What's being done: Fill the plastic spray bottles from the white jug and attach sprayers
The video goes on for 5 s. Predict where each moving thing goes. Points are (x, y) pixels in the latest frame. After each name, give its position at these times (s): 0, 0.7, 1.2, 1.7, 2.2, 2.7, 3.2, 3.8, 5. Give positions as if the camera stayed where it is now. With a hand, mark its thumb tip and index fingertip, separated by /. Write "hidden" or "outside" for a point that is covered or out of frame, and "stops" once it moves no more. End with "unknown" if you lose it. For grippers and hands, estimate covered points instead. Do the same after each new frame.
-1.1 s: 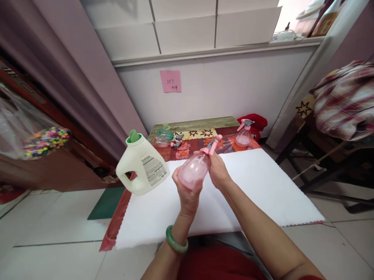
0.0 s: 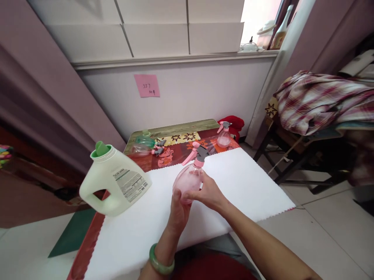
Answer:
pink spray bottle with sprayer: (189, 179) (234, 142) (234, 146) stops
pink plastic bottle body: (141, 149) (141, 149) (141, 149) (141, 149) (142, 148) (162, 146) (175, 176) (173, 189) (188, 204)
grey and pink sprayer head: (158, 150) (158, 150) (158, 150) (158, 150) (158, 150) (175, 138) (198, 158) (201, 155) (227, 136)
left hand: (179, 185)/(190, 176) (186, 191)/(183, 187) (186, 193)/(184, 189) (167, 152)/(163, 148) (154, 149)/(155, 149) (172, 147)/(174, 145) (194, 173)/(189, 160) (181, 193)/(168, 178) (194, 216)/(189, 189)
right hand: (184, 192)/(190, 174) (229, 147)/(237, 139) (235, 151)/(244, 149) (207, 162)/(208, 167) (206, 162)/(207, 167) (205, 162)/(206, 164) (193, 153)/(189, 158) (191, 151)/(195, 166) (214, 131)/(213, 144)

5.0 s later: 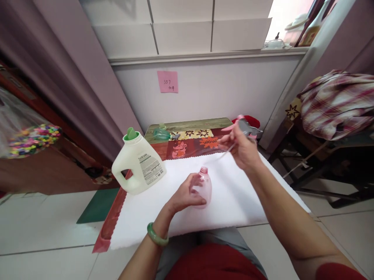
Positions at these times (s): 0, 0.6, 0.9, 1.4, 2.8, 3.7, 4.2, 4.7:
pink plastic bottle body: (202, 189) (198, 158) stops
grey and pink sprayer head: (247, 129) (243, 157) (239, 165) stops
white jug with green spout: (138, 165) (138, 165) (138, 165) (138, 165) (145, 163) (149, 173) (146, 171) (149, 165)
left hand: (206, 202)/(201, 178) (203, 163)/(191, 152) (205, 163)/(195, 153) (207, 163)/(194, 151) (128, 165)/(125, 168) (134, 184)/(127, 180) (148, 186)/(135, 176) (152, 177)/(139, 167)
right hand: (235, 123)/(231, 137) (243, 161)/(245, 156) (245, 169)/(240, 160) (244, 167)/(244, 158) (163, 172)/(171, 156) (168, 172)/(164, 164) (172, 167)/(165, 164) (185, 155)/(181, 155)

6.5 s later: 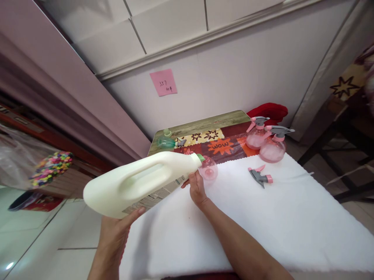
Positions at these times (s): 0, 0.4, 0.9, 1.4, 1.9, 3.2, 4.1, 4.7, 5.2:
right hand: (190, 172)/(185, 171) (191, 171)/(186, 171) (191, 171)/(186, 171) (191, 171)/(186, 170) (192, 171)/(186, 170) (191, 171)/(187, 171) (173, 185)/(175, 185) stops

